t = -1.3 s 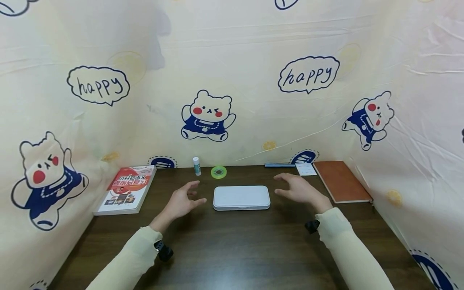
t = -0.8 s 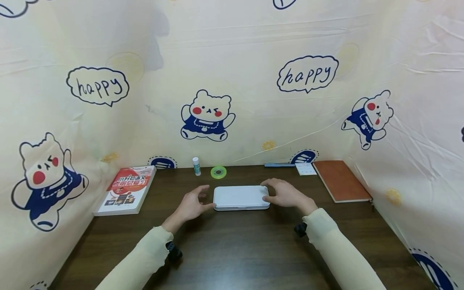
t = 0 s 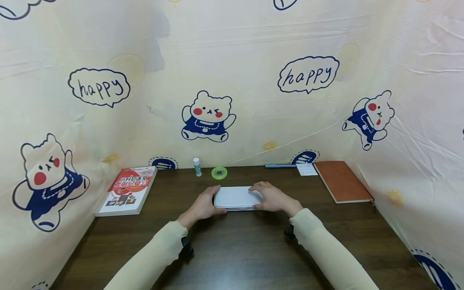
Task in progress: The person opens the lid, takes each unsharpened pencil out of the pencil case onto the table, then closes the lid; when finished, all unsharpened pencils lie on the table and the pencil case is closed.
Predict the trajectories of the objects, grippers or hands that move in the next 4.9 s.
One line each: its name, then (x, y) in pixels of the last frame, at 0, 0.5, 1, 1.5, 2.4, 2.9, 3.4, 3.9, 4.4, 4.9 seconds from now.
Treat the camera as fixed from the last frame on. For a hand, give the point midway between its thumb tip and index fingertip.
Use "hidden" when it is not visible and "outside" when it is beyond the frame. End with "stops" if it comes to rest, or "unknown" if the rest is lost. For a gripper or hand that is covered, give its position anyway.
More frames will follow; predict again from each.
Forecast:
right hand: (243, 200) (241, 200) (239, 200) (238, 201) (238, 201) (238, 201) (238, 200) (238, 196) (244, 183) (251, 177)

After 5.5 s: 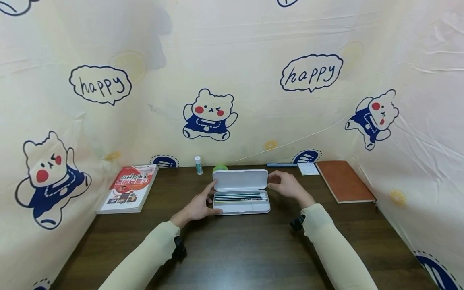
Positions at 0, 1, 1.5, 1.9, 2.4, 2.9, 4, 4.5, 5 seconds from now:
dark pencil: hidden (237, 199) (239, 199) (238, 199) (248, 192) (269, 188) (290, 195) stops
right hand: (261, 182) (248, 199) (248, 201) (248, 201) (257, 193) (279, 188) (298, 195) (295, 191) (282, 189)

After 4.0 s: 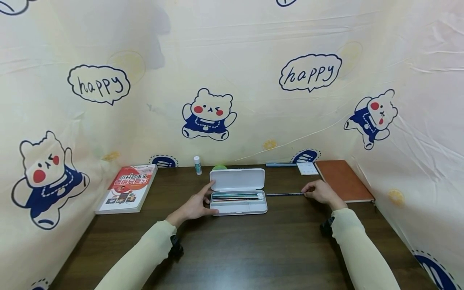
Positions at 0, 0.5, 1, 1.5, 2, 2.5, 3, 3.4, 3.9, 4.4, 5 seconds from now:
dark pencil: hidden hidden hidden hidden hidden (237, 199) (237, 200) (241, 196) (257, 191) (280, 191) (290, 197)
right hand: (297, 194) (294, 191) (281, 188) (262, 193) (250, 198) (248, 201) (249, 202) (253, 197) (269, 191) (290, 191) (302, 198)

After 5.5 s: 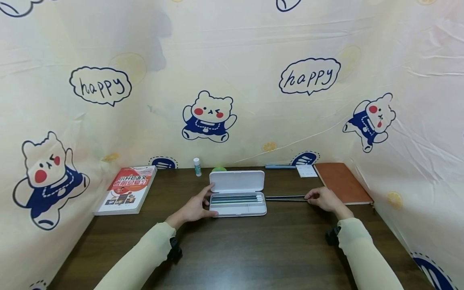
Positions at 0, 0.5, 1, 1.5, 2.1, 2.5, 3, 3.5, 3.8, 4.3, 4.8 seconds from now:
teal green pencil: hidden (236, 202) (236, 202) (236, 202) (237, 202) (237, 201) (245, 195) (262, 192) (275, 192) (290, 197) (291, 202)
right hand: (300, 201) (288, 195) (266, 195) (250, 201) (248, 203) (249, 202) (255, 196) (272, 193) (286, 192) (302, 198) (303, 203)

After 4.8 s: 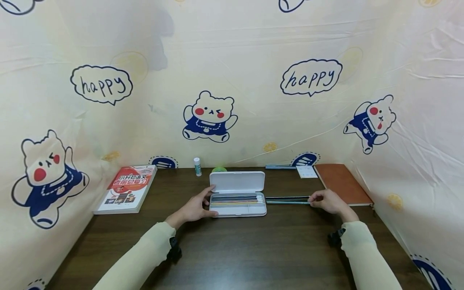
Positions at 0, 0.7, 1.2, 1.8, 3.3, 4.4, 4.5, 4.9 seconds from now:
yellow pencil: (236, 203) (236, 203) (236, 203) (236, 203) (237, 203) (262, 194) (267, 193) (284, 197)
right hand: (303, 204) (300, 200) (285, 194) (260, 199) (248, 204) (274, 195) (279, 194) (295, 197)

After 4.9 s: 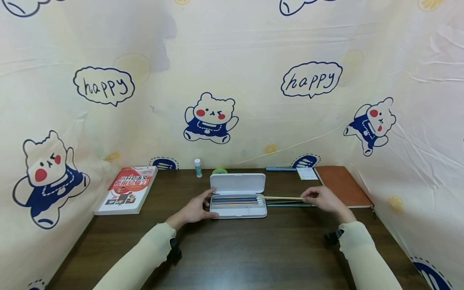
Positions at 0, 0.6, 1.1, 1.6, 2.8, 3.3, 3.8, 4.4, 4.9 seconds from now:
yellow pencil: (285, 198) (292, 207) stops
right hand: (295, 199) (302, 208) (301, 208) (295, 201) (251, 201) (249, 203) (249, 206) (249, 205) (252, 202)

